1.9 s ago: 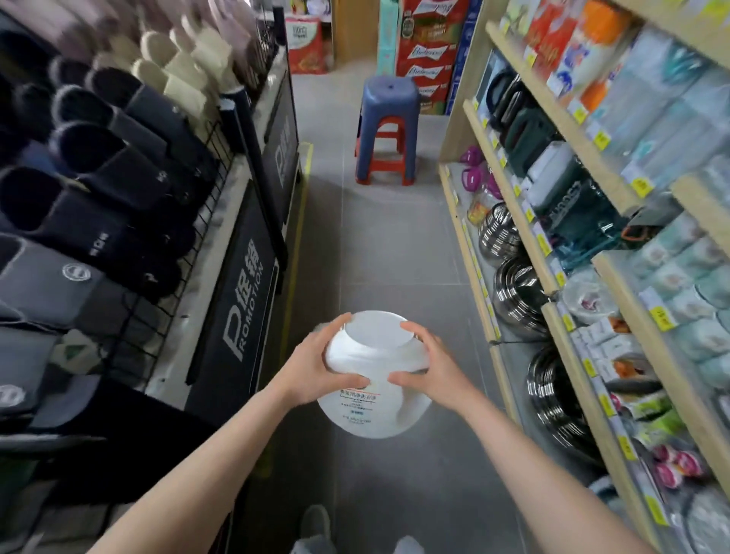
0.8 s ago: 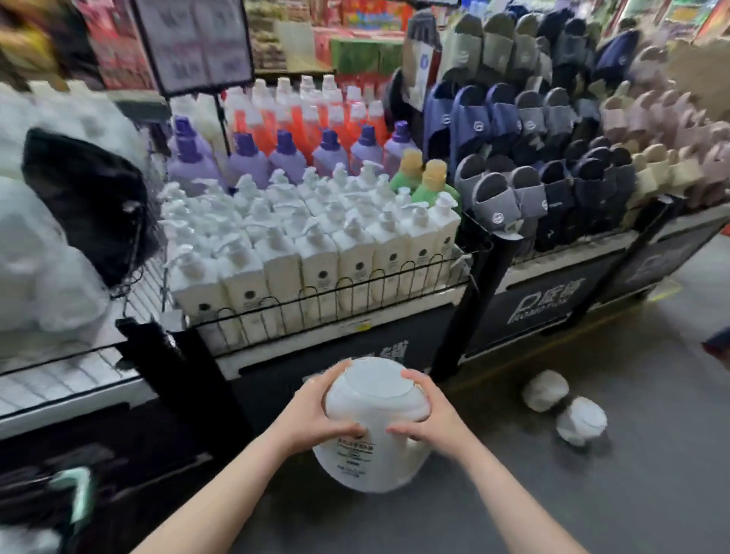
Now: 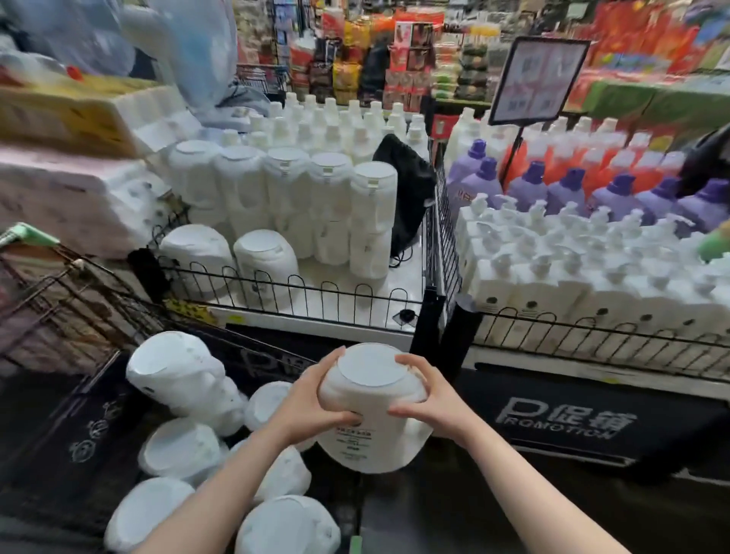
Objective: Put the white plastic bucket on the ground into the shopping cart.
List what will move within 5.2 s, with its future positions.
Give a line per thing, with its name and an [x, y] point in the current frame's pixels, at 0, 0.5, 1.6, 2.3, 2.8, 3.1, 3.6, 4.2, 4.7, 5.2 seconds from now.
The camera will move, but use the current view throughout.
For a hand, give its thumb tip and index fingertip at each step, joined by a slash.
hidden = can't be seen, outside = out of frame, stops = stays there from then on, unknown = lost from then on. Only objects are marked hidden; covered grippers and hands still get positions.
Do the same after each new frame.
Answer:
white plastic bucket: [373, 408] [245, 383] [235, 366] hidden hidden hidden hidden hidden hidden hidden
left hand: [359, 419]/[345, 346] [233, 407]/[236, 339] [221, 375]/[228, 338] [505, 499]/[512, 459] outside outside outside outside outside outside
right hand: [385, 412]/[389, 359] [254, 406]/[271, 358] [243, 382]/[263, 345] outside/[580, 531] outside outside outside outside outside outside

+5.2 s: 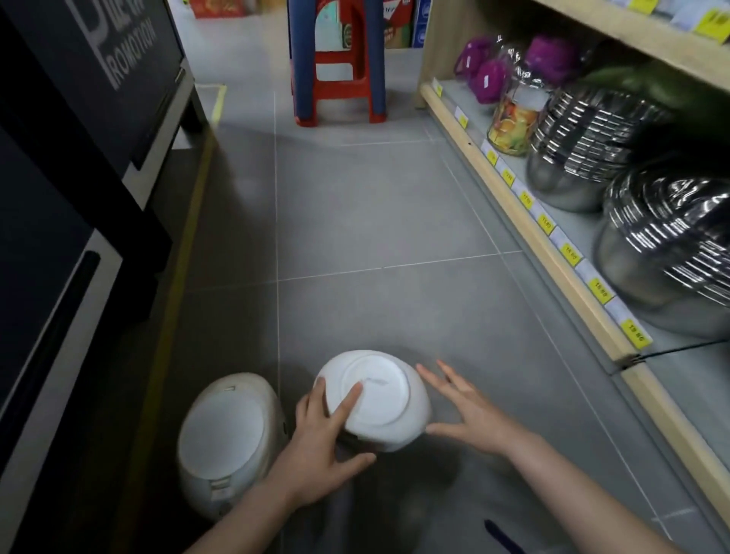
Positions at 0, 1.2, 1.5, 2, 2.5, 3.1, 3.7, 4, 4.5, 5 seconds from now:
white plastic bucket: [373, 400] [451, 327] outside hidden hidden hidden hidden hidden hidden hidden
left hand: [371, 453]/[359, 381] [460, 262]/[431, 240] unknown
right hand: [421, 428]/[417, 366] [478, 296]/[493, 259] unknown

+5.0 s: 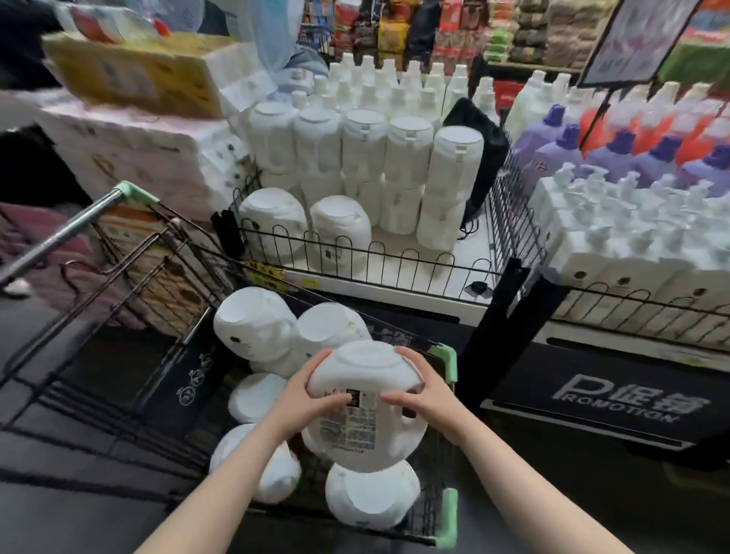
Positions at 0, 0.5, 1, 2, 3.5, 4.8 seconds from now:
white plastic bucket: [366, 406] [252, 384] [254, 373] [241, 373] stops
left hand: [354, 399]/[341, 350] [218, 401]/[228, 346] [221, 391]/[233, 351] [280, 353]/[292, 327] outside outside
right hand: [378, 397]/[390, 348] [241, 398]/[267, 343] [272, 391]/[263, 352] [328, 381]/[335, 350] outside outside

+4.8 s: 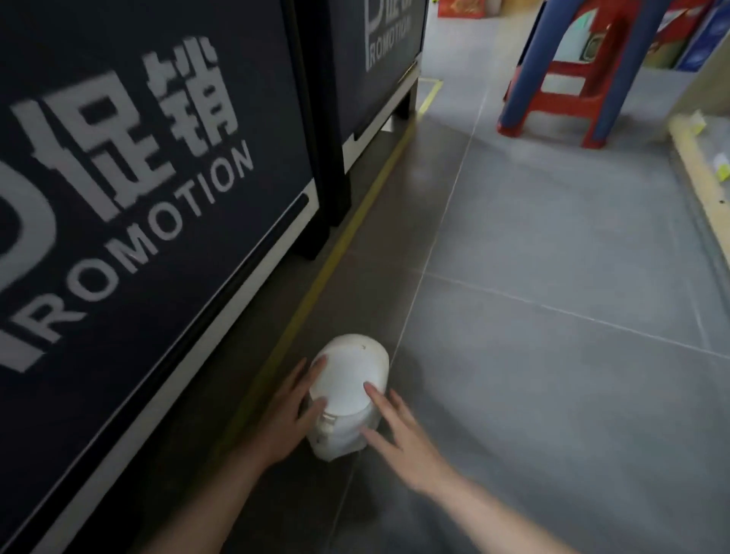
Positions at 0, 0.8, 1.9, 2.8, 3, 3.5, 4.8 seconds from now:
white plastic bucket: [346, 394] [403, 393] outside hidden hidden hidden hidden
left hand: [324, 393]/[325, 352] [376, 426]/[370, 355] unknown
right hand: [359, 423]/[363, 377] [408, 447]/[427, 375] unknown

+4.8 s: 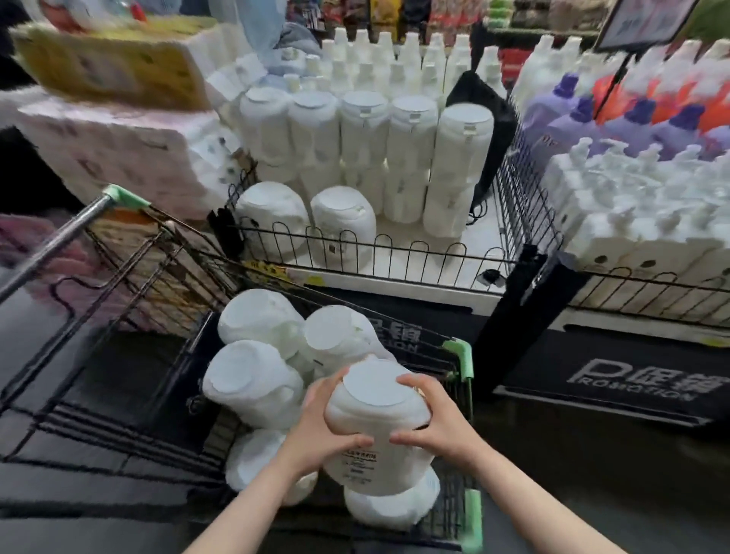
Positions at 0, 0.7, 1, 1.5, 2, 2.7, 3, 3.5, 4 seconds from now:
white plastic bucket: [341, 338] [341, 338] [341, 338] [341, 338] [341, 338] [341, 338] [341, 338] [322, 343] [364, 319]
white plastic bucket: [375, 426] [281, 450] [267, 446] [271, 441] [268, 421] stops
left hand: [373, 440]/[354, 366] [243, 483]/[242, 402] [223, 480]/[232, 400] [221, 474]/[228, 408] [236, 492]/[251, 442] [249, 435]/[255, 401] [289, 389]/[294, 350] [309, 363]/[326, 301] [358, 331]/[362, 285]
right hand: [387, 438]/[395, 381] [262, 478]/[275, 422] [239, 482]/[254, 429] [247, 472]/[267, 422] [294, 506]/[321, 462] [338, 474]/[352, 451] [349, 419]/[363, 400] [317, 347]/[345, 342] [378, 313]/[384, 303]

